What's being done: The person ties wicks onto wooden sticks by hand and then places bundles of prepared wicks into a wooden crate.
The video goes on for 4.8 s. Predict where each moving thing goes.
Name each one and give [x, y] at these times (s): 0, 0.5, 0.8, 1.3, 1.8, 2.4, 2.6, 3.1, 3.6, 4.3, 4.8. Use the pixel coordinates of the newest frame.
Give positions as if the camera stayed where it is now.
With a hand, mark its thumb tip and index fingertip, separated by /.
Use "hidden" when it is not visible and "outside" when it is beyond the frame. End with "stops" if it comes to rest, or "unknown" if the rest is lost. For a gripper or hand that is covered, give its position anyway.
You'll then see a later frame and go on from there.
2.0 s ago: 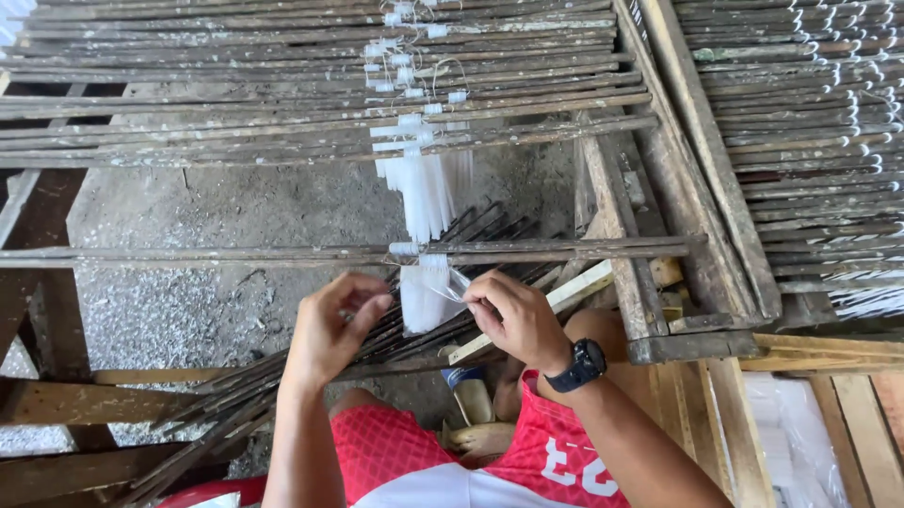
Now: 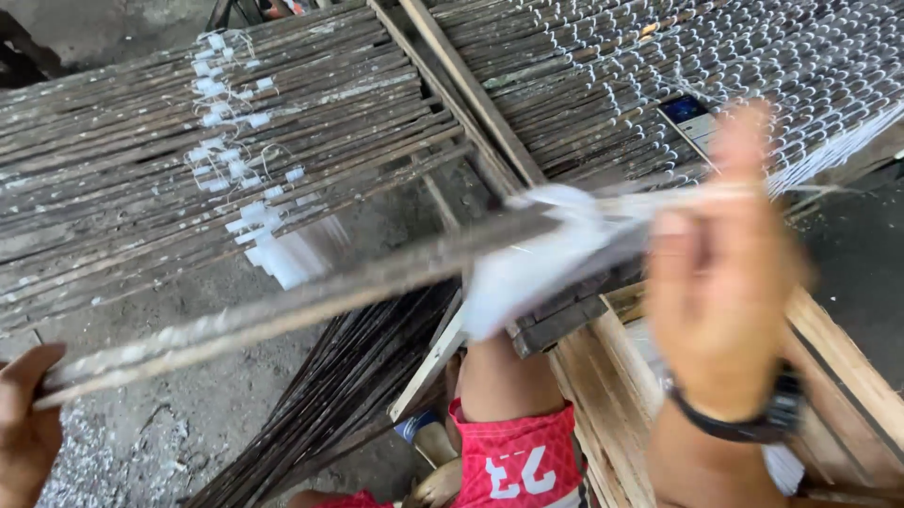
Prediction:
bagged bundle of white candles: [537, 261] [568, 335] [588, 383] [623, 466] [516, 453] [513, 454] [528, 430] [529, 445] [547, 455] [542, 452] [568, 437]
long thin wooden sticks: [325, 299] hidden hidden hidden [353, 314] hidden hidden hidden hidden hidden hidden

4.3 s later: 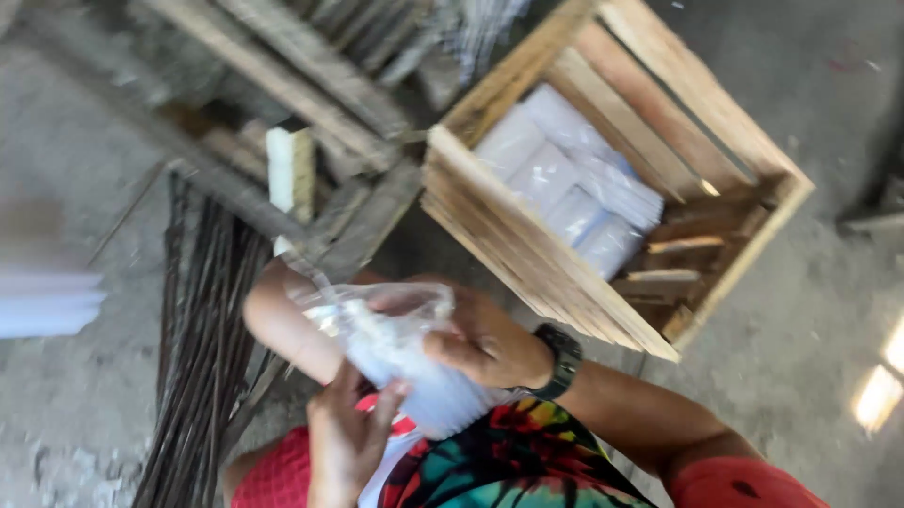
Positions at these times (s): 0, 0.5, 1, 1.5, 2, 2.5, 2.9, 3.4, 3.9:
bagged bundle of white candles: [417, 360] [443, 318] [572, 238] [774, 133] [596, 214] [586, 213] stops
left hand: [407, 372]/[384, 360] [426, 315]/[409, 301] [451, 297]/[430, 248] [434, 275]/[415, 236] [445, 268]/[428, 238] [455, 263]/[439, 233] stops
right hand: [414, 328]/[381, 307] [439, 286]/[437, 264] [616, 219]/[622, 187] [818, 86]/[845, 73] [628, 164]/[624, 169] [616, 182]/[617, 159] [594, 273]/[565, 234] [577, 230]/[607, 221] [575, 221]/[606, 214]

